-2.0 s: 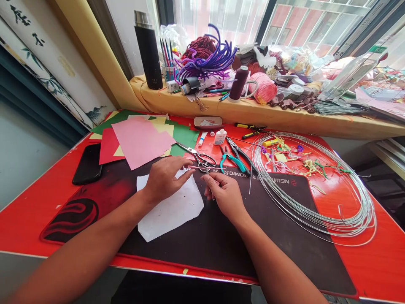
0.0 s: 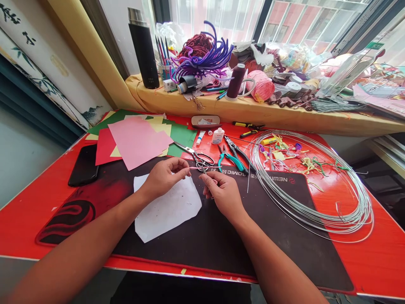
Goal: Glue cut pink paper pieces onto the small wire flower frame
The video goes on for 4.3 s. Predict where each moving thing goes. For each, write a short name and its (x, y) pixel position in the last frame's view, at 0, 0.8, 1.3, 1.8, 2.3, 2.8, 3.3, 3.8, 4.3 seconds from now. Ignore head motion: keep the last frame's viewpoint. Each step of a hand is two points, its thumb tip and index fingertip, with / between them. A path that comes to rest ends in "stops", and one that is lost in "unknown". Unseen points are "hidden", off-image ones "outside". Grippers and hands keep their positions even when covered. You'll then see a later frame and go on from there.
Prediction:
left hand: (192, 169)/(188, 171) (192, 167)/(187, 173) (193, 170)/(191, 171) (193, 171)/(192, 171) (192, 171)/(191, 173) (195, 173)/(194, 176) (195, 173)/(194, 175) (193, 169)/(191, 170) (186, 160)/(187, 168)
right hand: (201, 175)/(200, 182) (201, 175)/(199, 182) (200, 176)/(198, 184) (200, 177)/(198, 186) (198, 179)/(198, 189) (196, 180)/(195, 188) (196, 180)/(196, 189) (202, 174)/(200, 183) (202, 173)/(201, 182)

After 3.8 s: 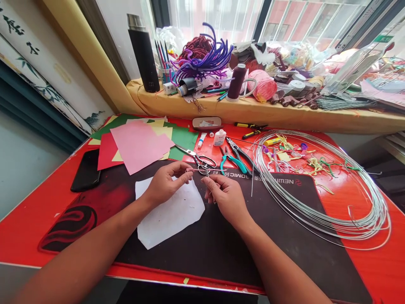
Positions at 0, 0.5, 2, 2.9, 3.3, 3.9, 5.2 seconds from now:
left hand: (194, 172)/(193, 173) (187, 163)/(188, 171) (191, 169)/(188, 176) (193, 172)/(188, 179) (190, 172)/(191, 170) (187, 173)/(193, 172) (186, 175)/(197, 172)

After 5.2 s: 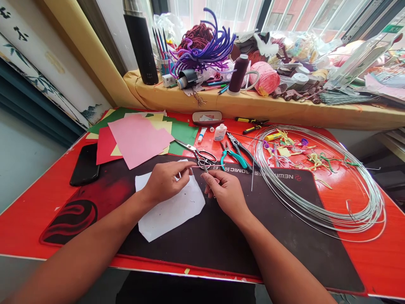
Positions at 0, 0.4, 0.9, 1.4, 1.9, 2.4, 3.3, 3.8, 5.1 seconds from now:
small pink-wrapped wire flower frame: (204, 169) (204, 168) (205, 167) (205, 167) (202, 171) (202, 171) (200, 172) (201, 176) (188, 171)
left hand: (186, 170)/(197, 167) (188, 169)/(198, 166) (189, 163)/(196, 161) (190, 163)/(195, 164) (194, 171)/(197, 169) (195, 170)/(195, 171) (188, 159)/(185, 166) (190, 160)/(188, 168) (180, 159)/(175, 167)
right hand: (203, 174)/(201, 182) (204, 174)/(202, 182) (204, 174)/(204, 183) (203, 174)/(202, 182) (199, 177)/(199, 186) (199, 177)/(199, 187) (210, 165)/(203, 172) (210, 165)/(208, 176) (215, 162)/(211, 172)

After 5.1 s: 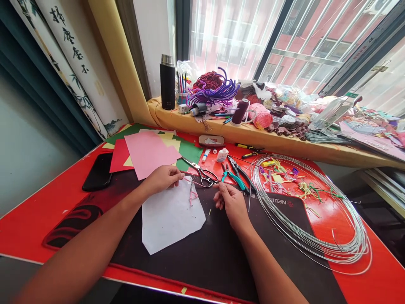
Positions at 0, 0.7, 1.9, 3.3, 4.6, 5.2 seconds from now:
pink paper sheet: (149, 152) (150, 152) (153, 136) (209, 172) (200, 165) (161, 148)
left hand: (187, 175)/(180, 182) (178, 166)/(174, 173) (149, 151)/(160, 145) (196, 179)/(195, 178) (176, 171)/(175, 166) (159, 158)/(156, 151)
right hand: (219, 181)/(213, 189) (217, 182)/(212, 190) (212, 184)/(210, 193) (218, 183)/(217, 197) (209, 191)/(205, 196) (211, 186)/(206, 192)

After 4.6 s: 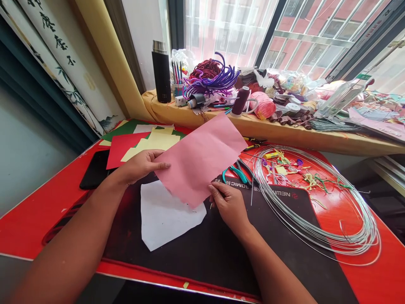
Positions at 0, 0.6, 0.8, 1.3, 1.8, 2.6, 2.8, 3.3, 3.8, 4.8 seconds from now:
pink paper sheet: (199, 159) (158, 143) (164, 155) (165, 160) (160, 163) stops
left hand: (174, 166)/(173, 161) (155, 153)/(153, 146) (152, 161)/(154, 154) (153, 169)/(160, 156) (150, 176)/(153, 167) (150, 175)/(152, 167) (151, 176)/(152, 167) (151, 176)/(152, 166) (149, 175)/(151, 165) (153, 175)/(154, 165)

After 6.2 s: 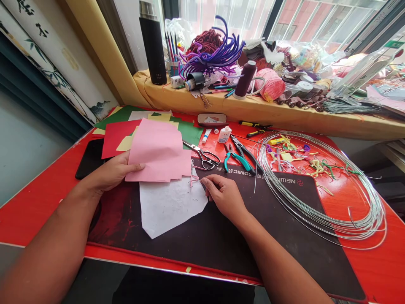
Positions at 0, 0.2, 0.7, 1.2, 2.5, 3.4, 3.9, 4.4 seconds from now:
pink paper sheet: (158, 152) (158, 152) (159, 152) (159, 152) (159, 152) (157, 153) (193, 153) (208, 146)
left hand: (150, 164)/(152, 155) (151, 164)/(152, 155) (151, 165)/(152, 155) (151, 164)/(151, 155) (151, 164)/(152, 155) (146, 161)/(149, 148) (167, 154)/(172, 137) unknown
right hand: (204, 179)/(201, 186) (204, 179)/(201, 186) (204, 179)/(200, 185) (204, 179)/(200, 186) (202, 180)/(199, 186) (205, 176)/(201, 182) (217, 166)/(214, 171) (232, 161)/(227, 166)

